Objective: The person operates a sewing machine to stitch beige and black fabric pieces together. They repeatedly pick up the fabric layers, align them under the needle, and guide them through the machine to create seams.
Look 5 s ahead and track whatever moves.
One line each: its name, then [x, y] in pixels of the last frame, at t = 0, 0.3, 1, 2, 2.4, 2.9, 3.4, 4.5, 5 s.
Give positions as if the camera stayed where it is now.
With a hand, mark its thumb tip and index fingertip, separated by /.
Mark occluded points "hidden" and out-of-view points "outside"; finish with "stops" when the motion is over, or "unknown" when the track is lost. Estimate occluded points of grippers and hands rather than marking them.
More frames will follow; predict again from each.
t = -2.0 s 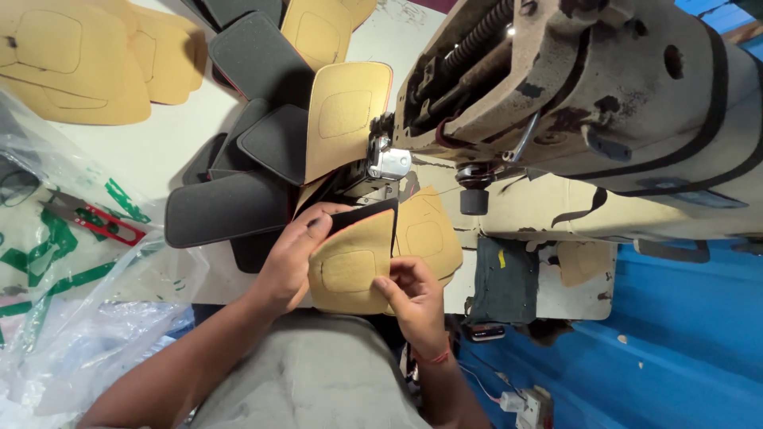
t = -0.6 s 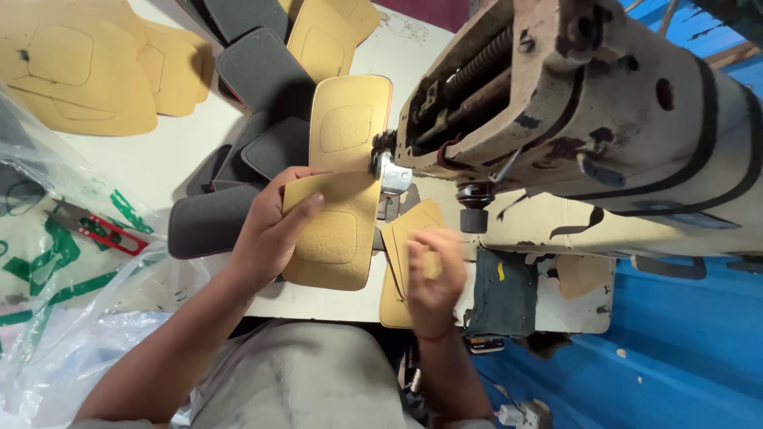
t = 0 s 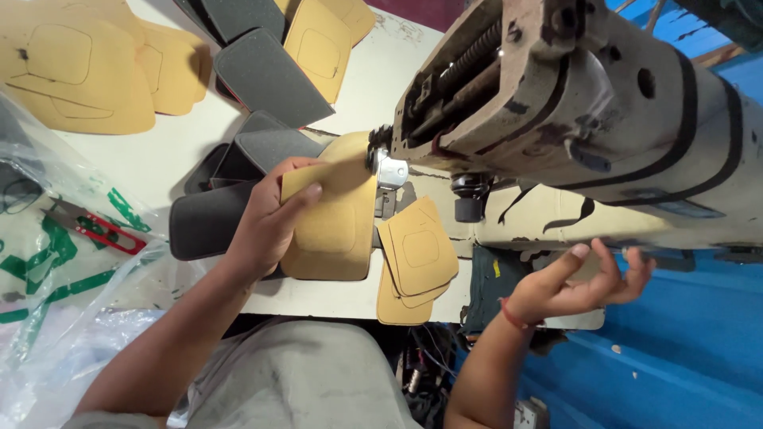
beige fabric panel with black backing: [329, 224] [334, 222] [331, 195] [333, 128] [323, 124] [306, 148] [303, 154] [309, 158] [310, 167]
left hand: [316, 188]/[328, 172] [312, 197]/[319, 174] [314, 216]/[336, 203] [327, 144]/[337, 121] [322, 144]/[326, 124] [304, 167]/[314, 149] [307, 170]/[314, 151] [330, 177]/[328, 171] [321, 178]/[337, 187]
right hand: [578, 248]/[595, 242] [377, 272]/[373, 258] [368, 254]/[354, 260] [369, 257]/[362, 255] [380, 258]/[377, 255] [372, 262]/[371, 260] stops

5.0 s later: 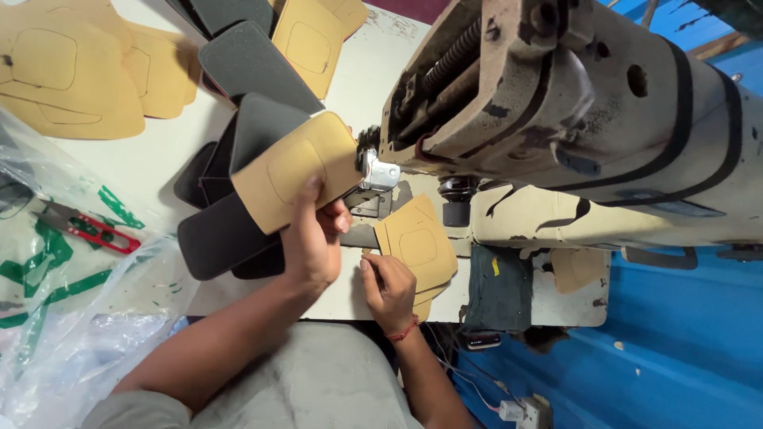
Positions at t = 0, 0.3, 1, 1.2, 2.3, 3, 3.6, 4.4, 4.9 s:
beige fabric panel with black backing: [297, 170] [300, 189] [307, 204] [316, 203] [319, 159] [321, 119] [334, 127] [329, 111] [329, 111]
clear plastic bag with green print: [66, 244] [66, 244] [66, 244] [66, 244] [66, 244] [66, 244] [66, 244] outside outside
stack of black fabric pieces: hidden hidden hidden hidden hidden hidden outside outside [36, 231]
sewing machine reverse lever: [658, 257] [658, 257] [658, 257] [658, 257] [658, 257] [654, 268] [660, 279] hidden hidden
left hand: [310, 181]/[327, 189] [322, 207]/[349, 228] [310, 289]/[298, 267] [294, 219]/[281, 187] [315, 181]/[299, 149] [316, 143]/[300, 109] [315, 176]/[296, 131] [71, 292]/[60, 293] outside
right hand: [363, 262]/[365, 260] [363, 264]/[364, 261] [374, 276]/[368, 271] [359, 272]/[348, 261] [369, 228]/[360, 224] [591, 255]/[624, 251] [603, 265]/[642, 263] [422, 272]/[442, 264] [163, 309]/[159, 268]

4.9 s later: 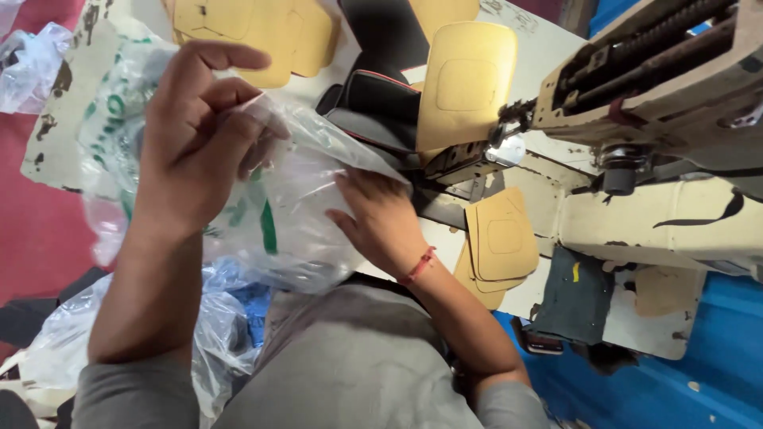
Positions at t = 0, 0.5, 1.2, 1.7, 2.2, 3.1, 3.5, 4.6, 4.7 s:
clear plastic bag with green print: [244, 179] [254, 212] [305, 209] [277, 215] [235, 233] [68, 352] [96, 283] [242, 290] [242, 290]
red thread snips: [248, 158] [248, 158] [248, 158] [248, 158] [248, 158] [248, 158] [248, 158] [284, 141] [283, 144]
stack of black fabric pieces: [239, 129] [235, 166] [245, 179] [242, 219] [429, 274] [367, 219] [403, 214] [411, 221] [410, 218]
left hand: [257, 113]/[255, 64] [410, 283]/[428, 246] [207, 155]/[202, 151] [118, 126]/[119, 127] [74, 128]/[93, 117] outside outside [289, 172]/[279, 147] [289, 170]/[275, 146]
right hand: [325, 220]/[331, 181] [238, 171]/[254, 124] [240, 159]/[244, 131] [283, 255]/[270, 214] [474, 266]/[437, 230] [373, 269]/[352, 249] [389, 276]/[397, 236] [411, 259]/[438, 219] [418, 257]/[443, 220]

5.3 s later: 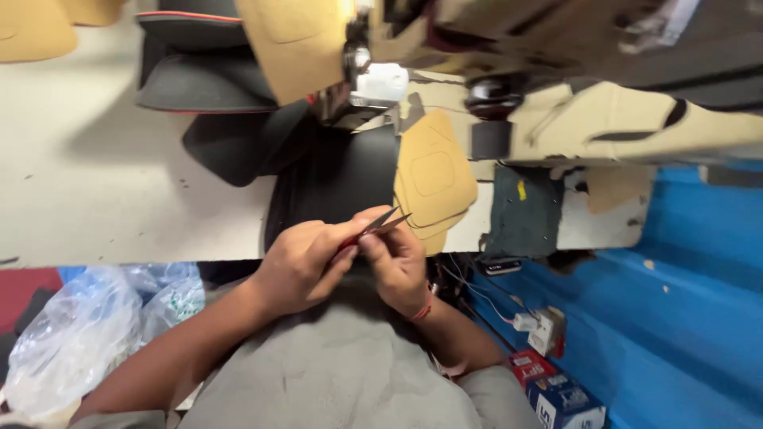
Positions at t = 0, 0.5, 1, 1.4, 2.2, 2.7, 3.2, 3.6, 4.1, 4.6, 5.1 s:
red thread snips: [370, 230] [514, 192] [508, 213] stops
beige fabric panel: [434, 170] [434, 170] [418, 168] [421, 193] [339, 222] [325, 211] [325, 213] [314, 204] [309, 190] [306, 175] [308, 167]
black fabric panel: hidden hidden [352, 183] [346, 184] [325, 169] [314, 152] hidden hidden hidden hidden hidden
sewing machine reverse lever: hidden [716, 156] [716, 156] [716, 156] [716, 156] [716, 156] [716, 156] [716, 156] [716, 156] [716, 162] [740, 167]
left hand: [351, 256]/[362, 225] [340, 227]/[341, 193] [358, 211]/[334, 140] [353, 210]/[330, 143] [295, 221]/[318, 187] [292, 212]/[303, 183] [295, 212]/[305, 187] [285, 201]/[293, 174] [286, 168]/[285, 140] [280, 156]/[282, 124] [276, 142]/[282, 109]
right hand: [360, 249]/[356, 232] [510, 179]/[519, 180] [425, 175]/[448, 164] [420, 192]/[423, 177] [372, 224]/[372, 214] [361, 219]/[371, 206] [365, 219]/[377, 208] [359, 201]/[356, 201] [356, 178]/[353, 183] [635, 155]/[684, 148] [384, 208]/[363, 199]

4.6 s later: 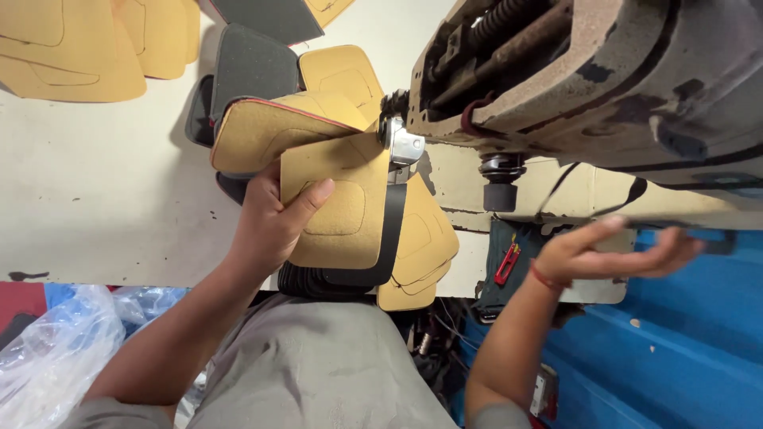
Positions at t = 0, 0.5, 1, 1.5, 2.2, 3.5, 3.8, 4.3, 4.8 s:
beige fabric panel: [335, 203] [338, 196] [340, 192] [342, 166] [344, 101] [343, 121] [341, 114] [337, 119] [341, 121]
sewing machine reverse lever: [694, 238] [716, 244] stops
left hand: [327, 186]/[329, 159] [324, 174]/[331, 147] [320, 207]/[327, 193] [329, 200]/[339, 173] [338, 117]/[348, 100] [343, 140]/[354, 147] [327, 135]/[354, 151] [318, 153]/[353, 185] [355, 257]/[348, 232]
right hand: [626, 223]/[668, 222] [406, 241]/[388, 230] [373, 261]/[363, 245] [382, 233]/[365, 241] [370, 226]/[355, 226] [355, 251]/[351, 249] [355, 251]/[353, 249] [384, 242]/[398, 222] [389, 238]/[393, 219]

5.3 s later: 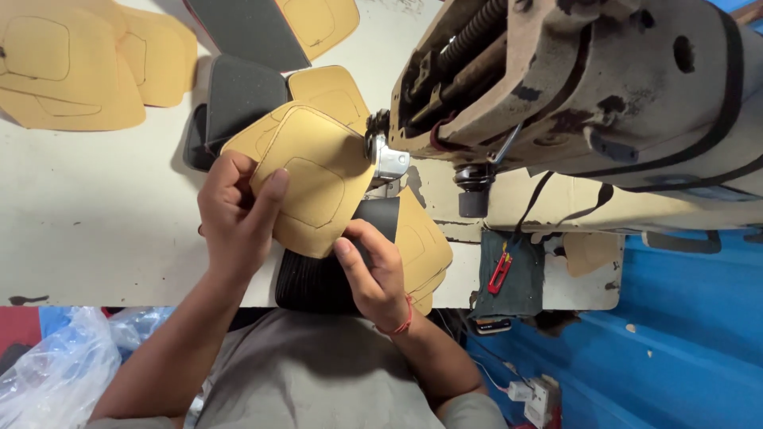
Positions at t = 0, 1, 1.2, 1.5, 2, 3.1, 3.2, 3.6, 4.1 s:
beige fabric panel: [312, 181] [324, 146] [324, 127] [322, 109] [330, 136] stops
beige fabric panel: [423, 241] [423, 241] [423, 241] [423, 241] [423, 241] [461, 242] [422, 240] [401, 236] [449, 263]
black fabric panel: hidden hidden [356, 246] [356, 246] [356, 246] [356, 246] [354, 252] [343, 253] [340, 253]
left hand: [280, 175]/[262, 187] [319, 173]/[301, 129] [321, 155]/[302, 109] [319, 133]/[299, 87] [318, 121]/[268, 70] [353, 254]/[338, 210] [355, 256]/[343, 219] [349, 258]/[351, 208] [339, 249]/[331, 198]
right hand: [342, 243]/[329, 233] [375, 204]/[360, 206] [462, 225]/[467, 212] [637, 231]/[666, 223] [545, 221]/[563, 214] [478, 246]/[475, 224] [453, 247]/[448, 229] [432, 246]/[431, 230] [474, 264]/[484, 253]

